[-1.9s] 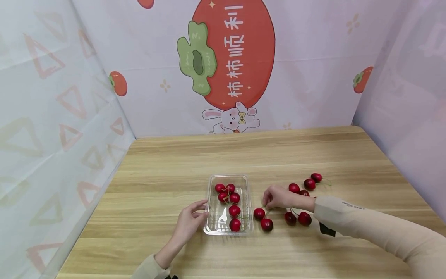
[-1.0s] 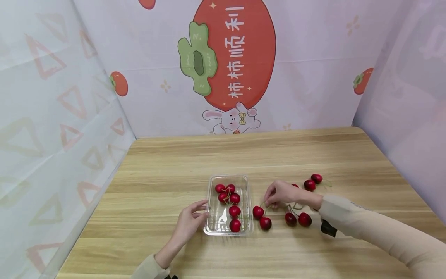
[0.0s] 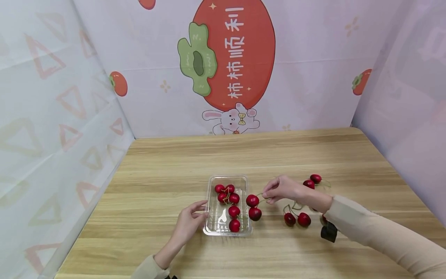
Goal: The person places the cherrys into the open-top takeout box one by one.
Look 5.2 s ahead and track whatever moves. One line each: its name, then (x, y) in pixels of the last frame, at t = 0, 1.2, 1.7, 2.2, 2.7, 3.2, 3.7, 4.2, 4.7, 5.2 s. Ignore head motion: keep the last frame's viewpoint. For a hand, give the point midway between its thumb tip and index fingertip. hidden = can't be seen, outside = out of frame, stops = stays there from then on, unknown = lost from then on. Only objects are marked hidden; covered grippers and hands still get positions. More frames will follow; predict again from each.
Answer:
pair of red cherries: (254, 207) (236, 207) (228, 208) (223, 209) (221, 210) (221, 211) (221, 212) (222, 213) (221, 217) (221, 217)
right hand: (264, 197) (248, 199) (240, 200) (234, 200) (231, 201) (229, 202) (228, 202) (228, 203) (229, 199) (237, 198)

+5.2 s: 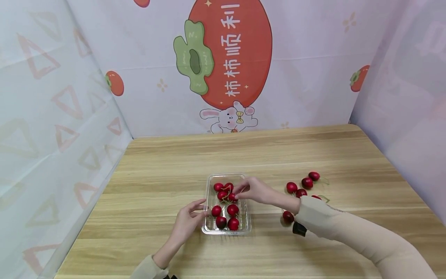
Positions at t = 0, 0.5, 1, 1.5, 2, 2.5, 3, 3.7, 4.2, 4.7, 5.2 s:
right hand: (235, 197) (247, 195) (263, 194) (275, 198) (282, 202) (285, 205) (284, 207) (284, 206) (284, 207) (285, 206) (287, 204)

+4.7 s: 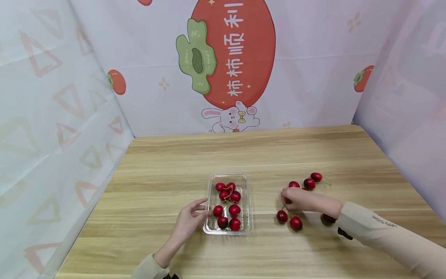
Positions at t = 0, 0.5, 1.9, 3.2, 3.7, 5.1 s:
pair of red cherries: (289, 220) (290, 222) (267, 204) (244, 190) (242, 190) (240, 195)
right hand: (288, 206) (289, 205) (277, 189) (258, 180) (253, 180) (249, 182)

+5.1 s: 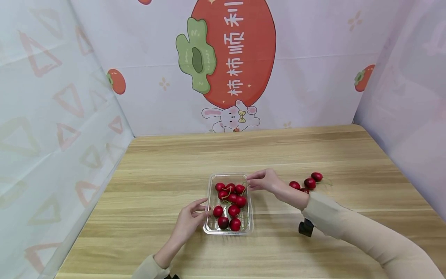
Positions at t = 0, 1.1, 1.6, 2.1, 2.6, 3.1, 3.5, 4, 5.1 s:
right hand: (249, 182) (266, 187) (277, 192) (287, 198) (294, 204) (296, 208) (296, 208) (297, 208) (300, 198)

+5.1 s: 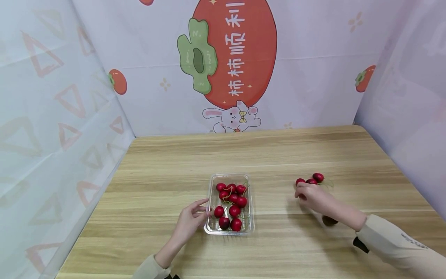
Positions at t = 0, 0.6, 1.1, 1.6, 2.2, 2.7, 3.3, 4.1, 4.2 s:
pair of red cherries: (302, 185) (298, 188) (290, 189) (279, 186) (261, 186) (247, 195) (239, 204) (237, 208) (237, 208)
right hand: (301, 199) (302, 194) (298, 189) (289, 184) (272, 186) (257, 195) (248, 204) (247, 208) (248, 208)

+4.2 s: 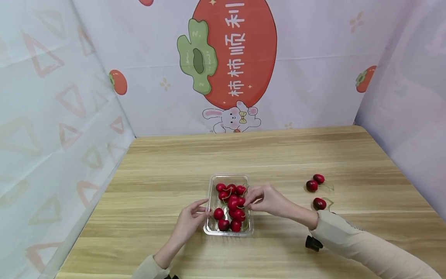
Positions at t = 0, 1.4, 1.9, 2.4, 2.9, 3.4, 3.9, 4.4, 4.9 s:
right hand: (247, 208) (260, 203) (281, 196) (302, 193) (314, 190) (322, 188) (328, 188) (332, 189) (333, 191)

